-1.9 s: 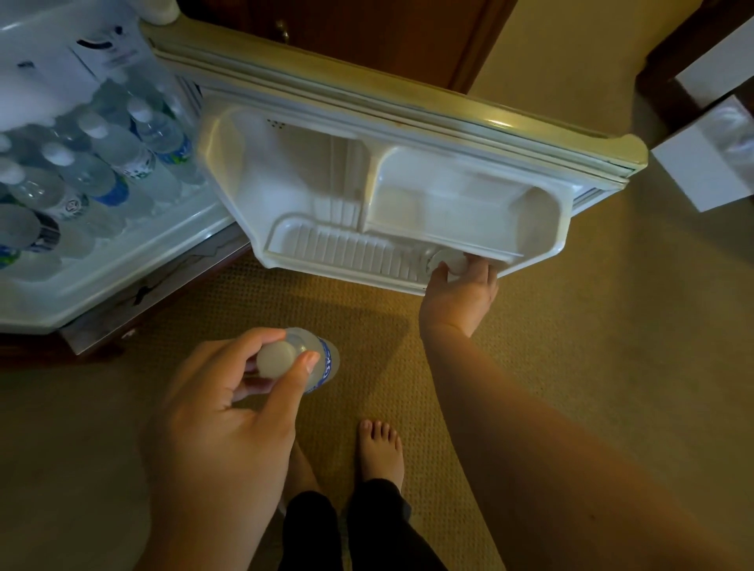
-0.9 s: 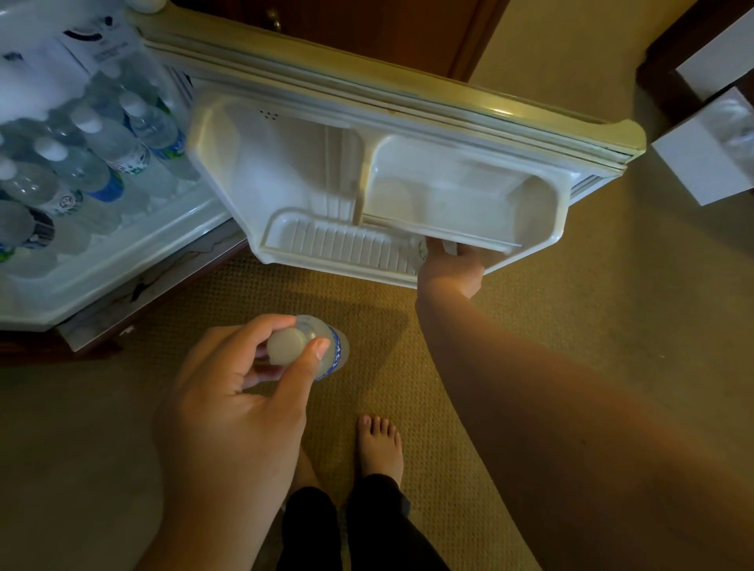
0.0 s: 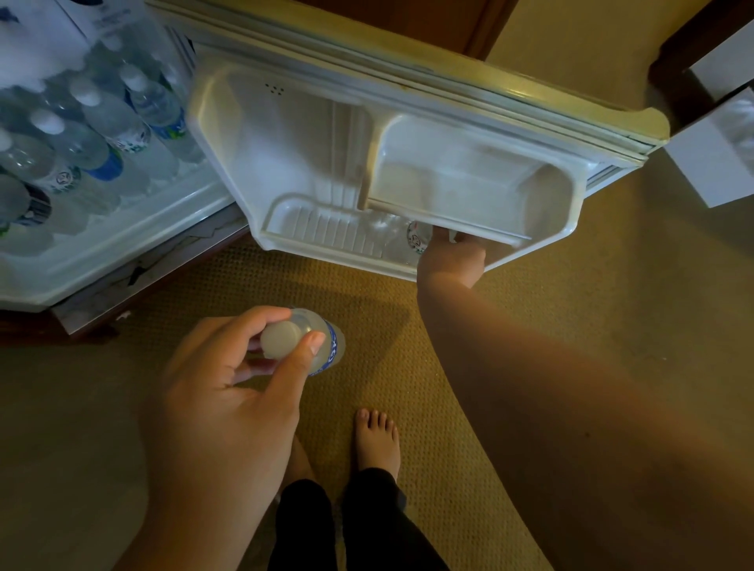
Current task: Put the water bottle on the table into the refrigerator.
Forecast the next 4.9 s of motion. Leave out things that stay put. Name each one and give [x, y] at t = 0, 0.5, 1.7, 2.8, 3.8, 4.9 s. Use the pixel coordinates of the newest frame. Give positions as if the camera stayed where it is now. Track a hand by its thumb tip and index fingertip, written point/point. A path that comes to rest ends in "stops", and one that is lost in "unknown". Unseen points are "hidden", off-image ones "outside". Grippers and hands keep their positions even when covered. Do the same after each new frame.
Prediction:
clear water bottle with white label: [422, 237] [434, 238] [436, 252] stops
water bottle with blue label: [313, 341] [308, 344] [313, 268] [356, 222] [395, 238] [397, 236]
left hand: [316, 344]/[297, 317] [312, 349]/[291, 322] [315, 242]/[290, 220] [357, 209]/[350, 192] [409, 214]/[391, 231] [286, 216]/[190, 81]
right hand: [443, 221]/[444, 238] [440, 219]/[449, 232] [470, 90]/[469, 87] [463, 35]/[476, 87] [464, 36]/[481, 89] outside

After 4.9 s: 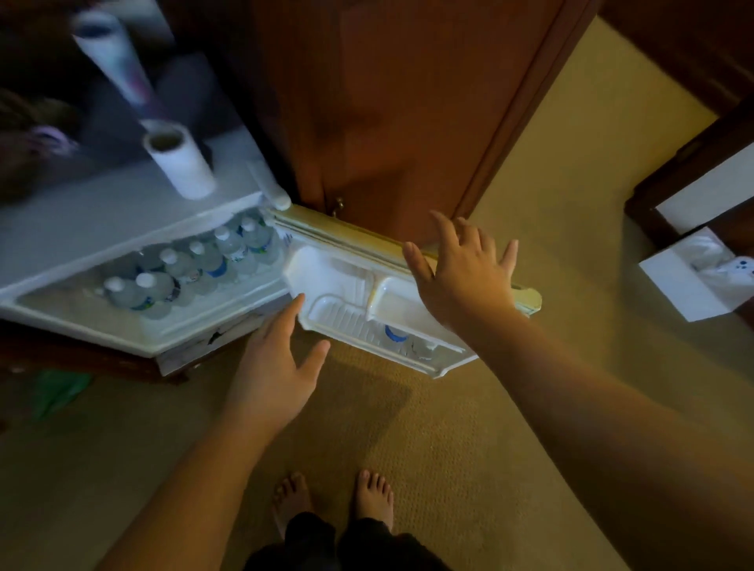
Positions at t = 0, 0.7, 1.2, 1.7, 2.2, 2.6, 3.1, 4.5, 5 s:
water bottle with blue-green label: hidden outside outside outside [151, 221] [253, 347] [253, 375] [292, 356] [298, 361]
small clear bottle with red-green label: hidden hidden outside outside [324, 230] [317, 320] [317, 304] [351, 315] [363, 321]

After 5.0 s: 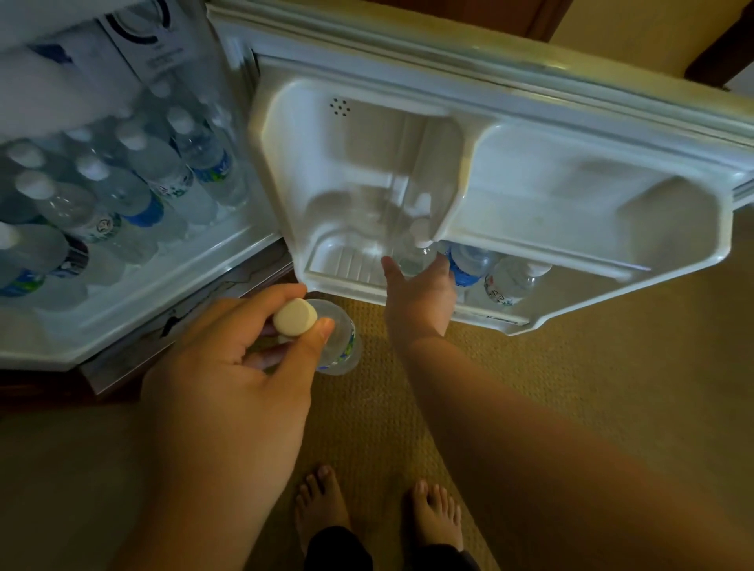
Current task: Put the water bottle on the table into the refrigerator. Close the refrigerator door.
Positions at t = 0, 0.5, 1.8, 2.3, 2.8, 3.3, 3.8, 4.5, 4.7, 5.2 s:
water bottle with blue-green label: [326, 336] [366, 283] [400, 241] [410, 198] [410, 198] [410, 198] [410, 198] hidden hidden hidden
small clear bottle with red-green label: [415, 250] [460, 241] [460, 241] [460, 241] [460, 241] hidden hidden hidden hidden hidden
mini refrigerator door: [483, 165] [483, 165] hidden [488, 171] [490, 225] [411, 273] [324, 334] [119, 299] [80, 275] outside
left hand: [325, 336]/[315, 301] [352, 275]/[337, 243] [384, 230]/[384, 205] [387, 268]/[365, 217] unknown
right hand: [389, 255]/[433, 253] [454, 281]/[462, 273] unknown

